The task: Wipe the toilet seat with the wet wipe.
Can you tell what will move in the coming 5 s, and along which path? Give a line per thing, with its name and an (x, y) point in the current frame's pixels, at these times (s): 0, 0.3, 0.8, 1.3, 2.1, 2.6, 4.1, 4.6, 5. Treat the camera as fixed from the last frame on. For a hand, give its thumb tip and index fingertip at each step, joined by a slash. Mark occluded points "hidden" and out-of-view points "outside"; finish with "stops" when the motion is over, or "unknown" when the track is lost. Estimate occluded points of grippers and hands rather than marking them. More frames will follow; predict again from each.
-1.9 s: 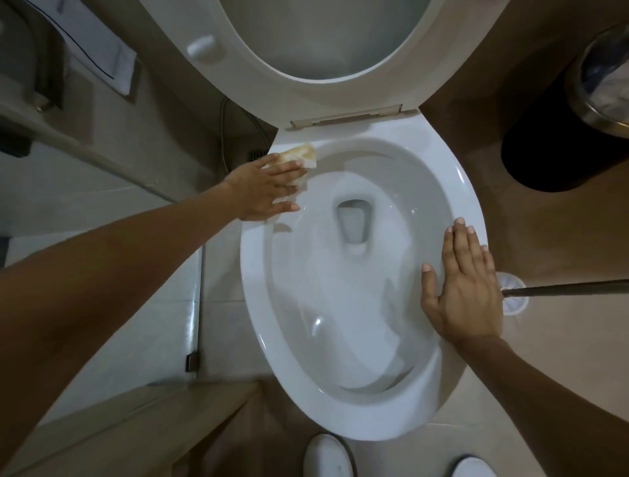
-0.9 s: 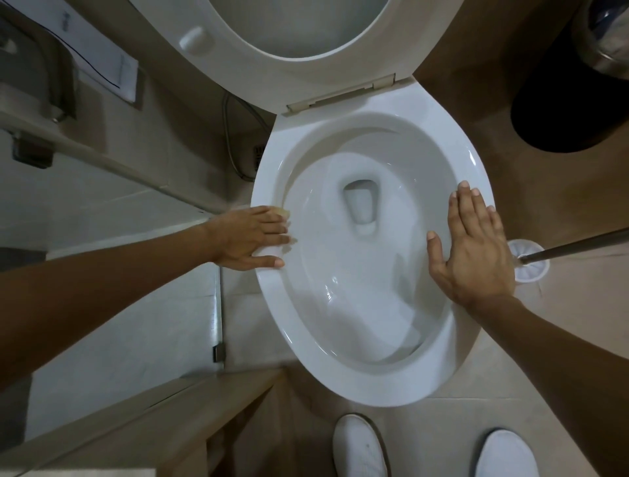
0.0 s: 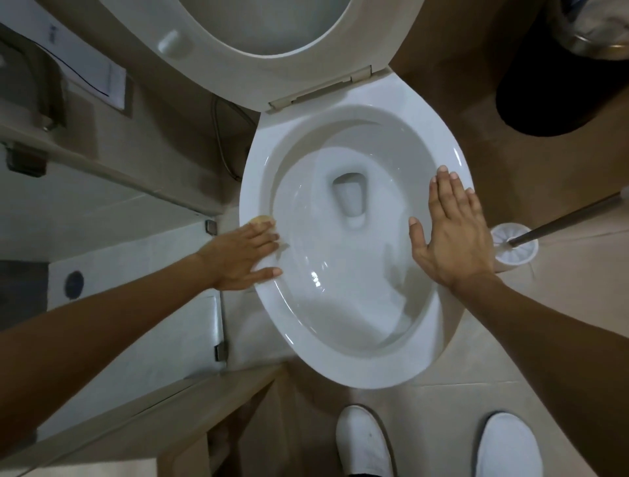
stained white wet wipe: (263, 224) (266, 227) (266, 233) (282, 263) (286, 275) (313, 332) (272, 263) (256, 227) (261, 251)
left hand: (279, 267)/(273, 244) (272, 260)/(272, 248) (273, 262)/(273, 253) (283, 287)/(291, 271) (296, 296)/(300, 280) (315, 340)/(319, 323) (286, 300)/(285, 265) (275, 256)/(253, 225) (270, 272)/(251, 249)

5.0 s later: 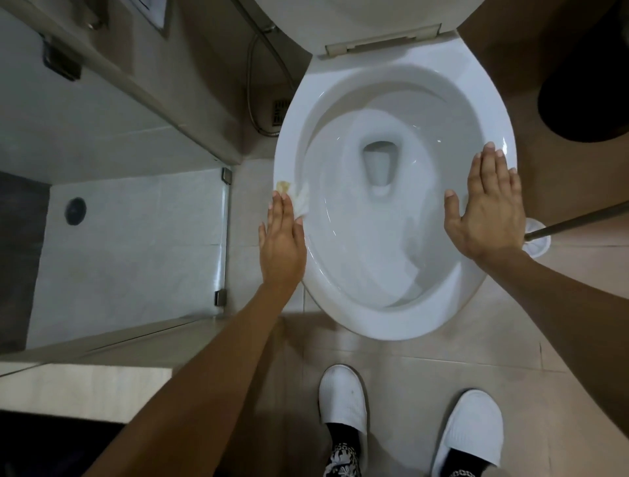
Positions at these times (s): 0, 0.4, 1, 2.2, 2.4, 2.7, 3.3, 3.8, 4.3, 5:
stained white wet wipe: (293, 197) (285, 195) (230, 128) hidden hidden hidden hidden outside (318, 247) (345, 287)
white toilet seat with lid: (369, 16) (369, 16) (369, 16) (369, 16) (369, 16) outside outside (383, 19) (386, 141) (387, 163)
left hand: (299, 218)/(283, 194) (281, 212)/(272, 185) (193, 132)/(188, 88) unknown
right hand: (451, 191)/(482, 154) (446, 197)/(464, 157) (530, 131)/(576, 65) unknown

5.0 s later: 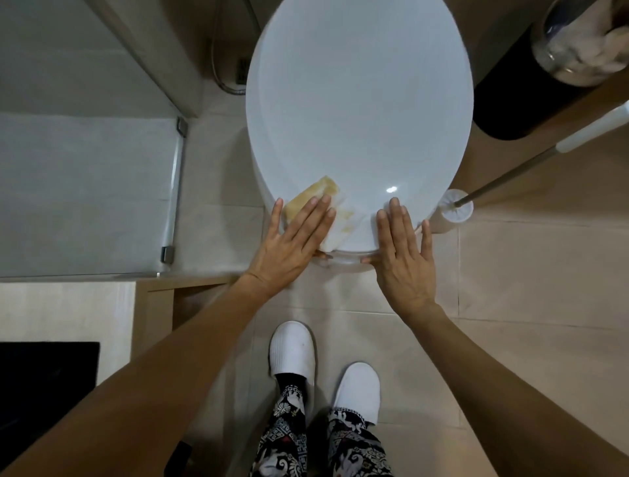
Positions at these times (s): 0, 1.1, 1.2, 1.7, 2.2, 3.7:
stained white wet wipe: (319, 211) (342, 185) (354, 133) hidden hidden outside
left hand: (314, 234)/(327, 205) (320, 185)/(321, 139) (324, 134)/(322, 76) unknown
right hand: (376, 245)/(387, 209) (435, 207)/(453, 164) (458, 176)/(473, 127) unknown

